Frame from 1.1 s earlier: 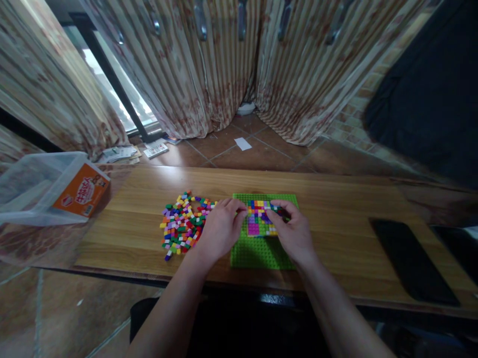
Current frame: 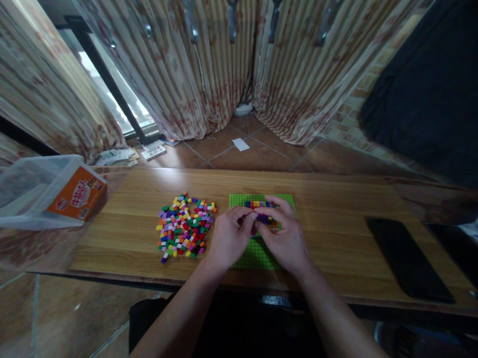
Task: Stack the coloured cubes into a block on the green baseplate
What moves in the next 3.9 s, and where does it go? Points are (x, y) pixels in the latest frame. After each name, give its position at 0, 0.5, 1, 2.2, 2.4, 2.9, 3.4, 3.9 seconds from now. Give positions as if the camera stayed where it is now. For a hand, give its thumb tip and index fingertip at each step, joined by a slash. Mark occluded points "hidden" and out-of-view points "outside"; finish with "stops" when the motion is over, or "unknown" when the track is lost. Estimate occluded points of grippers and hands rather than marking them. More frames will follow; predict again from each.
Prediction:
small dark green brick: hidden hidden hidden hidden hidden (211, 215) (223, 211) (243, 214)
left hand: (254, 214)/(259, 223) (249, 218)/(254, 228) (251, 223)/(257, 224) (213, 216)/(218, 216) (205, 220)/(213, 216) (207, 219)/(213, 218) (222, 214)/(230, 208) (241, 220)/(251, 205)
right hand: (258, 220)/(254, 212) (257, 219)/(251, 217) (259, 217)/(260, 209) (257, 214)/(262, 203) (260, 211)/(262, 203) stops

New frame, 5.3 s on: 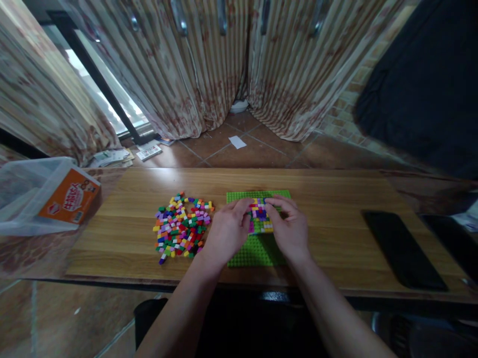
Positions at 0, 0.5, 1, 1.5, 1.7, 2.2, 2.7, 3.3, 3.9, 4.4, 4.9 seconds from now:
small red brick: (220, 221) (220, 221) (220, 221) (220, 221) (220, 221) (222, 222) (233, 214) (247, 213) (250, 214) (250, 214) hidden
left hand: (246, 216)/(256, 204) (247, 214)/(251, 197) (246, 213)/(252, 198) (240, 214)/(245, 198) (216, 212)/(224, 210) (218, 225)/(222, 226) (231, 217)/(237, 219) (247, 214)/(253, 218) (248, 215)/(253, 219) (246, 217)/(248, 220) (246, 217)/(248, 220)
right hand: (268, 204)/(264, 202) (258, 207)/(261, 199) (254, 207)/(260, 197) (256, 208)/(259, 196) (260, 205)/(262, 196) (261, 205)/(262, 196) (261, 205)/(262, 196) (262, 206)/(261, 196) (261, 206)/(261, 196) (255, 210)/(261, 195) (255, 210)/(260, 195)

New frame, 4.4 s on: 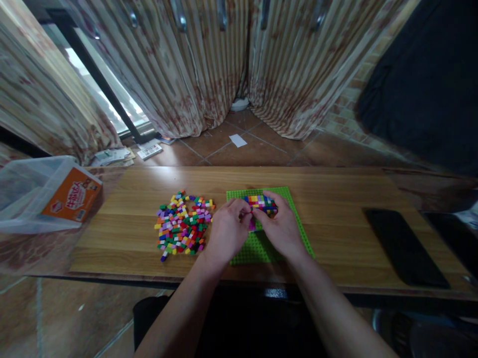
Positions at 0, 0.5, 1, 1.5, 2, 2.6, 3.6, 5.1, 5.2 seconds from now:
small green brick: hidden hidden hidden (215, 220) (220, 218) (244, 210) (246, 209) hidden hidden
left hand: (247, 215)/(249, 218) (247, 215)/(249, 218) (220, 207)/(226, 210) (208, 225)/(220, 222) (216, 220)/(219, 222) (242, 212)/(247, 217) (244, 213)/(246, 220) (239, 213)/(242, 213) (242, 213)/(244, 215)

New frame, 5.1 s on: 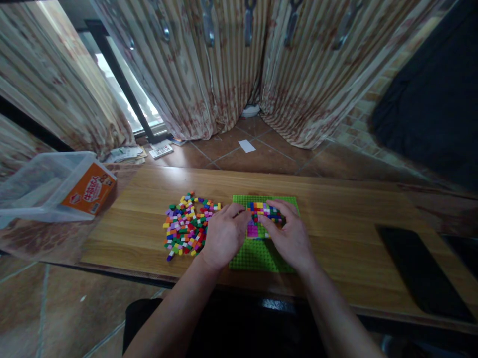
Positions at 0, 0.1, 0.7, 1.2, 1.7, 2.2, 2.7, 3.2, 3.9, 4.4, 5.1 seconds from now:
small red brick: hidden hidden hidden hidden hidden hidden (194, 226) (228, 215) (251, 214) stops
left hand: (248, 219)/(250, 219) (250, 219)/(252, 221) (251, 215)/(253, 215) (253, 215)/(255, 216) (253, 215)/(255, 217) (208, 213)/(212, 217) (188, 230)/(194, 230) (227, 221)/(232, 221) (252, 218)/(253, 223) (254, 219)/(251, 220) (256, 217)/(251, 218)
right hand: (262, 216)/(264, 204) (262, 216)/(265, 204) (259, 210)/(264, 200) (257, 212)/(265, 201) (257, 211)/(265, 200) (271, 205)/(276, 198) (276, 205)/(280, 198) (277, 203)/(276, 199) (276, 204)/(273, 202) (264, 211)/(267, 199) (258, 215)/(262, 202)

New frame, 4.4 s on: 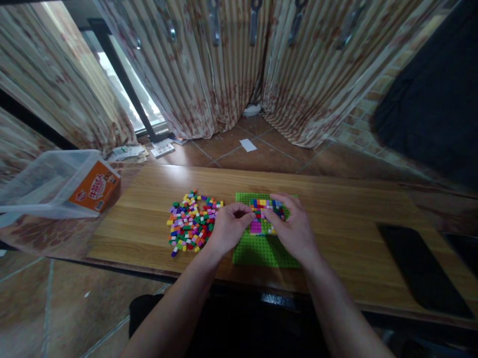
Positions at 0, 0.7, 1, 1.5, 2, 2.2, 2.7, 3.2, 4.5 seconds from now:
left hand: (256, 216)/(253, 217) (258, 215)/(253, 215) (227, 204)/(228, 206) (220, 222)/(227, 224) (232, 215)/(234, 219) (245, 211)/(249, 218) (254, 212)/(255, 216) (255, 212)/(253, 216) (248, 208)/(249, 214)

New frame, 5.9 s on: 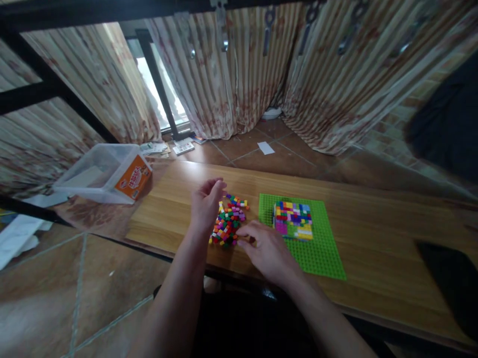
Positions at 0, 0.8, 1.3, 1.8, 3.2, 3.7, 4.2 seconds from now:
small pink brick: (239, 237) (239, 227) (306, 215) (278, 218) hidden hidden hidden
left hand: (226, 180)/(224, 181) (224, 185)/(223, 183) (254, 202)/(258, 202) (270, 220)/(277, 226) (273, 219)/(280, 227) (264, 214)/(271, 221) (241, 216)/(246, 217)
right hand: (240, 239)/(235, 240) (245, 233)/(236, 230) (304, 213)/(302, 211) (281, 219)/(275, 219) (281, 215)/(285, 207) (284, 215)/(285, 207) (290, 211)/(287, 208)

